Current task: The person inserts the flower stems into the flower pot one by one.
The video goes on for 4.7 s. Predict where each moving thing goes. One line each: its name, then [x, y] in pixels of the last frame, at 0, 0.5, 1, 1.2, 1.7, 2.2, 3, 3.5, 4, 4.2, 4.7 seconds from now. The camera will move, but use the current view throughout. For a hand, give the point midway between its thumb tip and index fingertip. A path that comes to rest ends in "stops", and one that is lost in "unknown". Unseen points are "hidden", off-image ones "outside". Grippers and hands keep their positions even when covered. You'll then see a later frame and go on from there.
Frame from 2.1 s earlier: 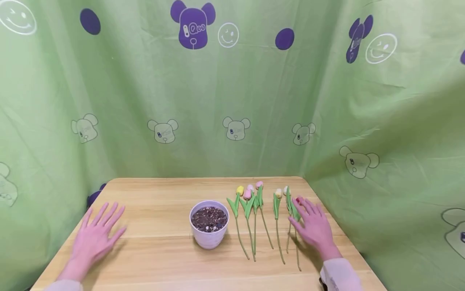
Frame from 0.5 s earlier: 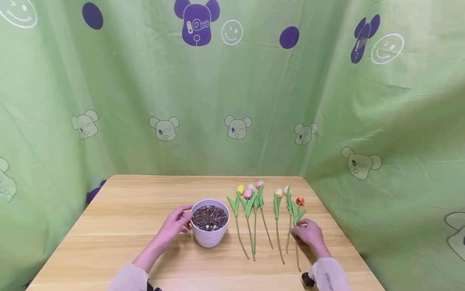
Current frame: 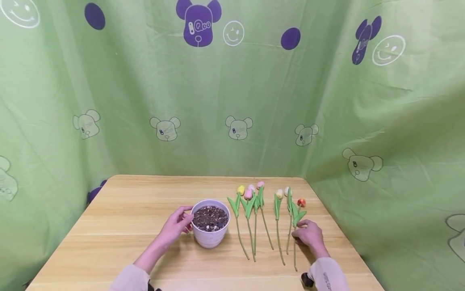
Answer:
red and yellow tulip: [295, 228] [296, 228] [299, 226] [299, 223] [296, 218] [288, 207] [268, 190] [256, 179] [243, 173] [237, 172] [224, 173]
right hand: [306, 229] [307, 229] [309, 227] [310, 226] [307, 218] [298, 209] [278, 192] [264, 183] [252, 176] [246, 176] [234, 178]

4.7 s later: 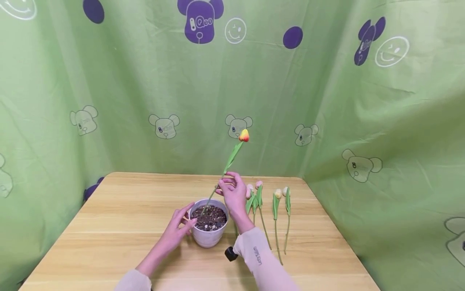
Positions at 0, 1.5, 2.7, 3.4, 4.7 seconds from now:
red and yellow tulip: [225, 172] [206, 175] [200, 178] [197, 180] [195, 180]
right hand: [234, 177] [217, 181] [211, 185] [209, 188] [206, 195]

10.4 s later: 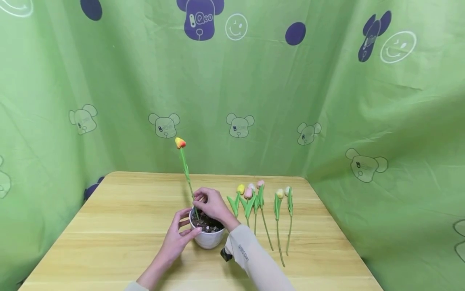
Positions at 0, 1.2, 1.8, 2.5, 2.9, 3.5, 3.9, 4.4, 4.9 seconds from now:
right hand: [205, 199] [207, 196] [206, 201] [206, 203] [207, 201] [211, 197] [237, 187] [296, 201] [303, 217]

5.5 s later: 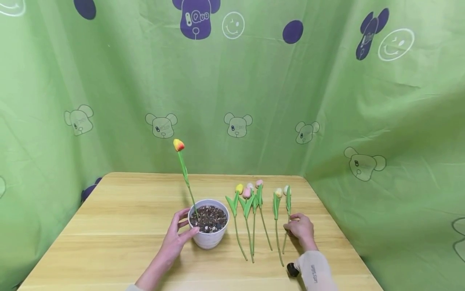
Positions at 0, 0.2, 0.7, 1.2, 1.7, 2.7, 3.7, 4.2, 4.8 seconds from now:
white tulip: [289, 216] [289, 216] [290, 218] [291, 219] [291, 210] [278, 191] [247, 169] [231, 168] [219, 169]
right hand: [298, 220] [300, 221] [300, 223] [300, 224] [300, 216] [285, 199] [254, 178] [239, 176] [228, 177]

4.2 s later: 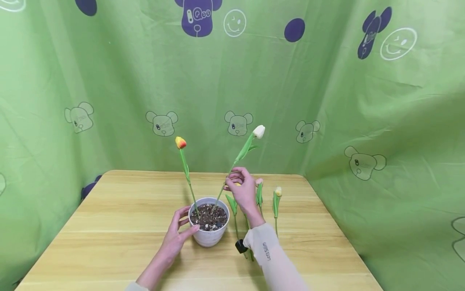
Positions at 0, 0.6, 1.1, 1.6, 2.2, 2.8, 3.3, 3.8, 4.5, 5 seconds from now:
white tulip: [232, 167] [221, 167] [217, 169] [211, 170] [206, 170] [205, 173] [202, 176] [202, 177] [199, 180] [200, 181]
right hand: [240, 175] [229, 176] [225, 177] [221, 179] [217, 180] [217, 184] [215, 189] stops

